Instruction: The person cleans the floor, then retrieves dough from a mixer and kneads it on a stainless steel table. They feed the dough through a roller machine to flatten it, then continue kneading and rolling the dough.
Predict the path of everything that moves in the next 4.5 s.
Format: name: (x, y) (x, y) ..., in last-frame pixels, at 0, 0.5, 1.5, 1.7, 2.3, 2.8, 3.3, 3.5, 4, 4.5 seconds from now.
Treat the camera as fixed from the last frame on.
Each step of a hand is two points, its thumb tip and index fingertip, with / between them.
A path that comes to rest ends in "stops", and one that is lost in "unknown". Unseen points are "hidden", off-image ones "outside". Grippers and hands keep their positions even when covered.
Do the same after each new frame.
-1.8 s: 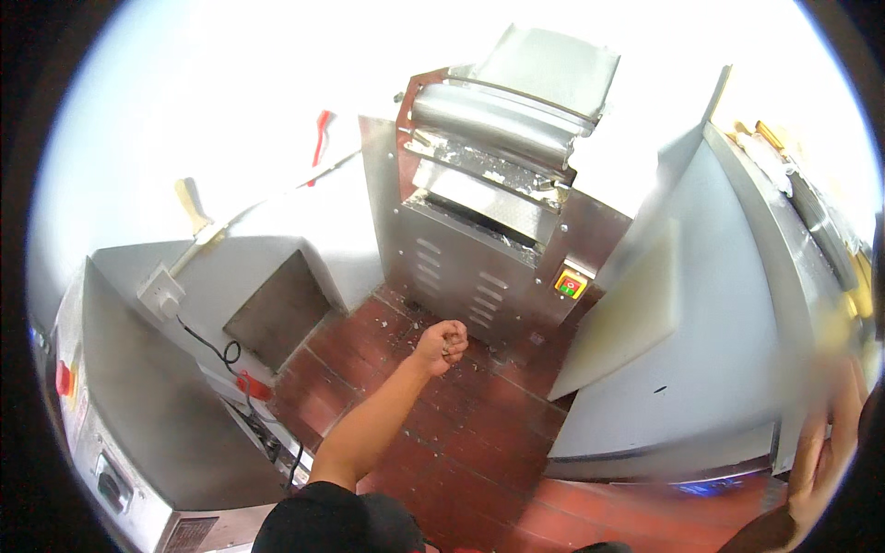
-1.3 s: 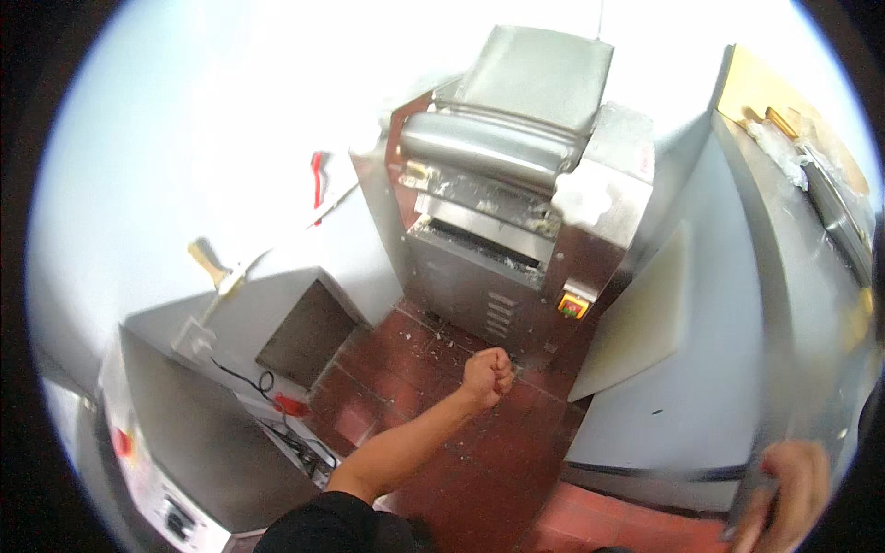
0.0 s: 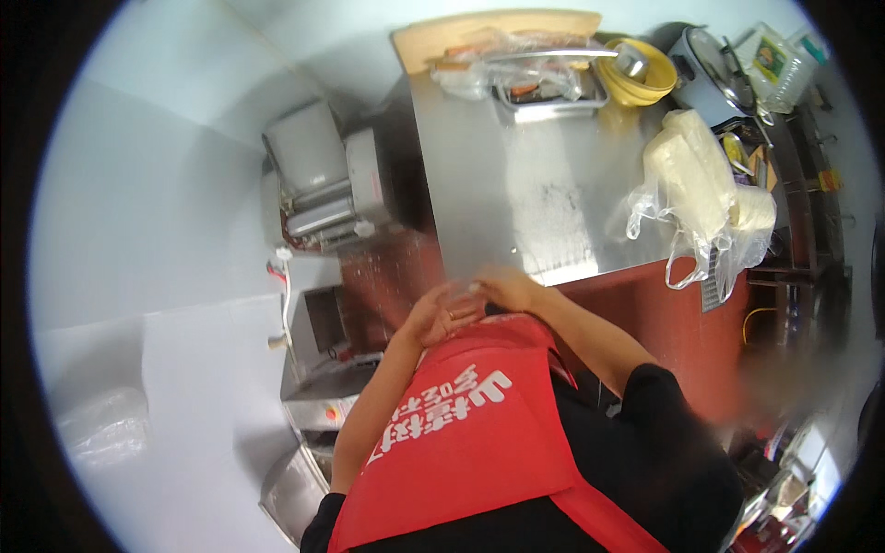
large mass of dough: hidden hidden (379, 462) (379, 462) (390, 447) (392, 451) (394, 449) (396, 450) (386, 475) (363, 517)
left hand: (449, 289)/(464, 286) (411, 419)/(417, 417) (470, 484)/(468, 480) (432, 486)/(432, 482) (388, 459)/(405, 454) (392, 462)/(407, 456) (396, 459)/(415, 454) (395, 460)/(408, 453) (398, 481)/(403, 470) (380, 537)/(380, 521)
right hand: (478, 290)/(474, 283) (505, 253)/(513, 251) (473, 259)/(477, 260) (424, 397)/(425, 392) (389, 444)/(402, 428) (392, 441)/(399, 427) (383, 438)/(395, 430) (385, 436)/(398, 436) (378, 470)/(378, 463) (364, 530)/(365, 516)

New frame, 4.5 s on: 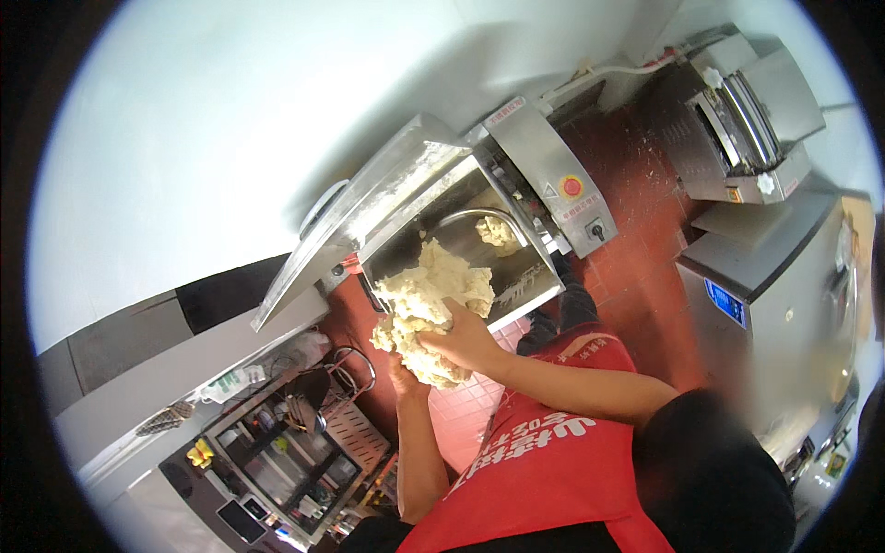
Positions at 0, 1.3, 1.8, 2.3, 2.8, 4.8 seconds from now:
large mass of dough: (430, 312) (806, 343) (793, 319) (811, 331) (801, 318) (799, 327)
small lump of dough: (498, 235) hidden hidden hidden hidden (464, 276)
left hand: (395, 347)/(406, 321) (791, 316)/(791, 288) (779, 299)/(778, 275) (777, 328)/(773, 330) (770, 339)/(765, 331) (471, 288)/(456, 270)
right hand: (423, 338)/(432, 313) (798, 355)/(791, 347) (783, 321)/(769, 319) (781, 333)/(777, 334) (778, 323)/(771, 325) (529, 290)/(533, 285)

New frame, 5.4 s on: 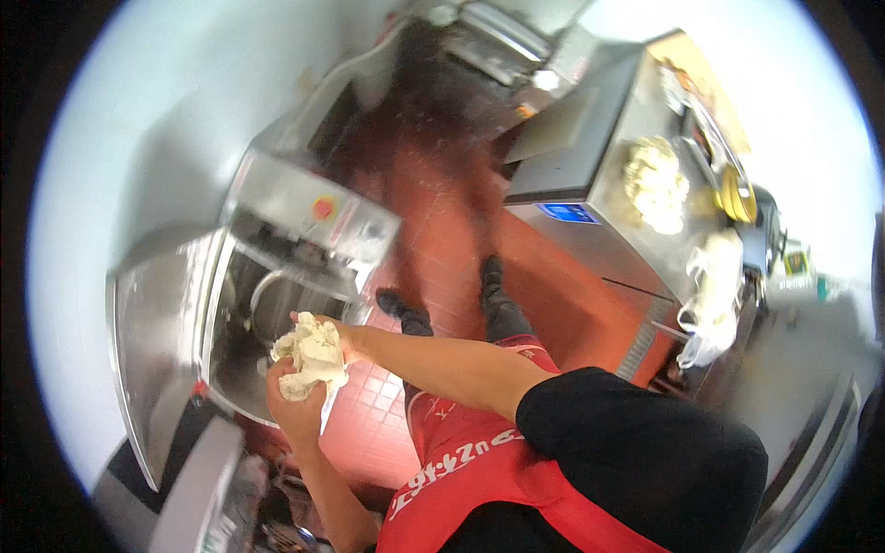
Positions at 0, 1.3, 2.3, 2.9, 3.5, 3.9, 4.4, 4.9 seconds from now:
large mass of dough: (655, 184) (661, 169) (637, 137) (655, 150) (661, 166) (664, 169) (661, 168) (645, 172)
small lump of dough: (310, 355) (666, 205) hidden hidden hidden hidden hidden hidden
left hand: (318, 383)/(295, 365) (660, 214)/(663, 190) (610, 160)/(620, 157) (609, 181)/(611, 179) (620, 204)/(616, 197) (628, 212)/(623, 202) (630, 216)/(619, 204) (543, 269)/(540, 261)
right hand: (297, 317)/(283, 340) (680, 191)/(677, 186) (447, 413)/(438, 411) (448, 400)/(445, 395) (446, 394)/(438, 390) (456, 393)/(450, 388) (463, 404)/(457, 399) (552, 410)/(548, 410)

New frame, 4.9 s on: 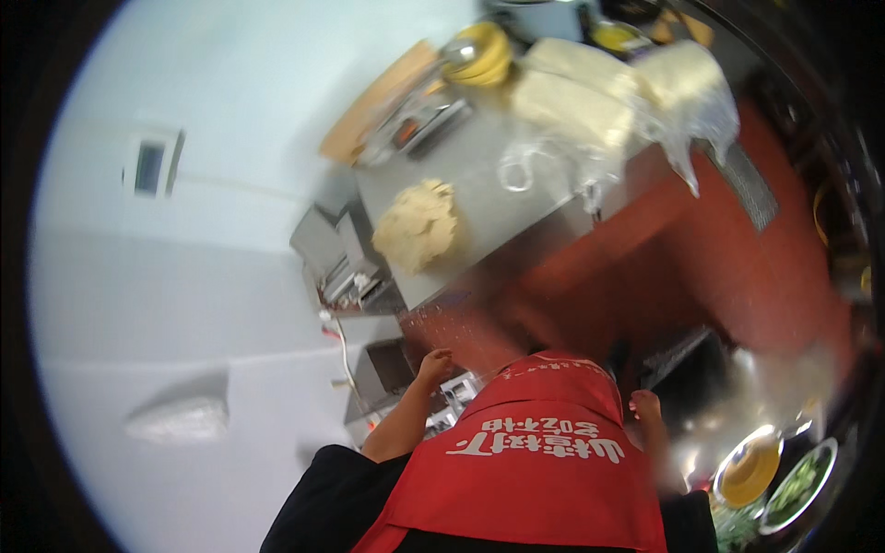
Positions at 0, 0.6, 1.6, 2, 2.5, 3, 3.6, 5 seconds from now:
large mass of dough: (418, 225) (418, 234) (434, 228) (426, 225) (406, 244) stops
steel mixer lid: (356, 506) (356, 506) (356, 506) (356, 506) (356, 506) (356, 506) (356, 506) (386, 512)
left hand: (447, 357)/(450, 351) (418, 277)/(423, 279) (438, 232)/(442, 236) (415, 369)/(418, 368) (442, 475)/(450, 479) (448, 473)/(451, 472) (437, 434)/(440, 435) (418, 489)/(411, 484)
right hand: (631, 395)/(628, 398) (422, 230)/(434, 227) (444, 216)/(447, 214) (429, 219)/(436, 216) (422, 428)/(427, 424) (433, 394)/(438, 391) (466, 354)/(472, 349) (373, 497)/(372, 498)

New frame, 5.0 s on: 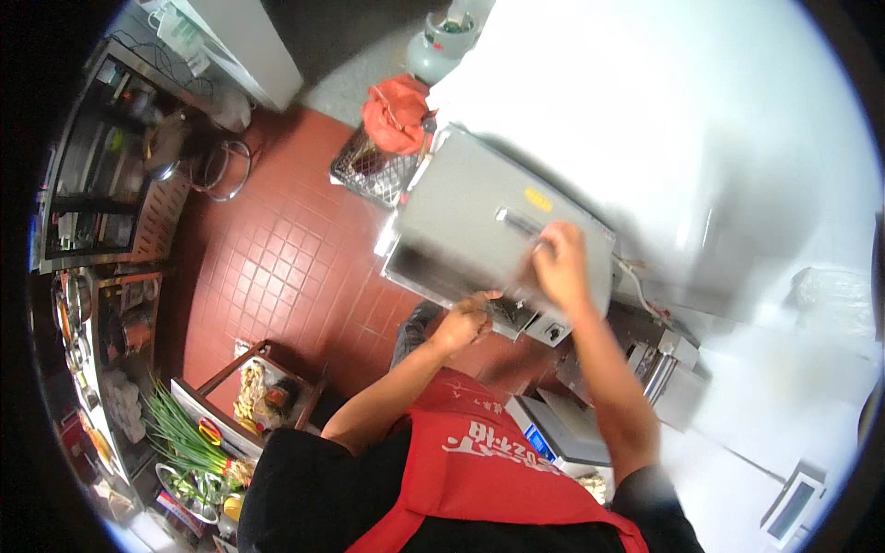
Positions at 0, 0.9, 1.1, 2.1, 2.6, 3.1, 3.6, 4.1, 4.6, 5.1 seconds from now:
large mass of dough: (595, 487) (595, 487) (595, 487) (574, 495) (573, 493) (579, 502) (576, 498) (579, 502) (571, 492) (574, 495)
steel mixer lid: (501, 218) (534, 243) stops
left hand: (476, 320)/(491, 312) (496, 329)/(490, 338) (567, 384)/(564, 389) (562, 481)/(560, 476) (555, 482)/(553, 476) (576, 482)/(576, 475) (561, 495)/(561, 487) (562, 490)/(561, 484) (541, 499)/(541, 488) (544, 478)/(543, 472)
right hand: (540, 248)/(542, 236) (509, 439)/(505, 437) (506, 489)/(503, 485) (562, 483)/(554, 479) (557, 487)/(549, 482) (569, 496)/(564, 496) (560, 486)/(556, 483) (563, 501)/(560, 502) (539, 483)/(531, 480) (549, 501)/(547, 499)

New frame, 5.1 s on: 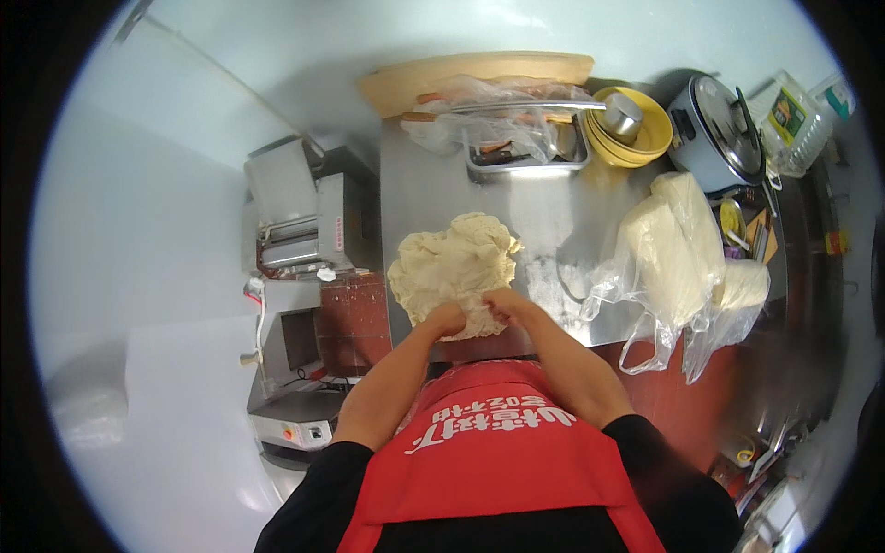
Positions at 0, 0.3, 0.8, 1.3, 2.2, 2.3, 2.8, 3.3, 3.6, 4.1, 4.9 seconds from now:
left hand: (459, 321)/(455, 322) (420, 290)/(417, 294) (439, 285)/(439, 290) (449, 279)/(448, 281) (431, 289)/(426, 292) (431, 285)/(426, 287) (391, 288)/(390, 292) (410, 279)/(408, 283) (411, 269)/(408, 273) (442, 315)/(441, 320) (439, 304)/(437, 310)
right hand: (487, 297)/(485, 302) (507, 231)/(512, 240) (478, 255)/(485, 263) (491, 240)/(496, 246) (449, 272)/(454, 276) (450, 266)/(453, 268) (445, 297)/(447, 302) (437, 274)/(438, 277) (436, 269)/(441, 275) (502, 228)/(523, 225) (511, 263)/(521, 266)

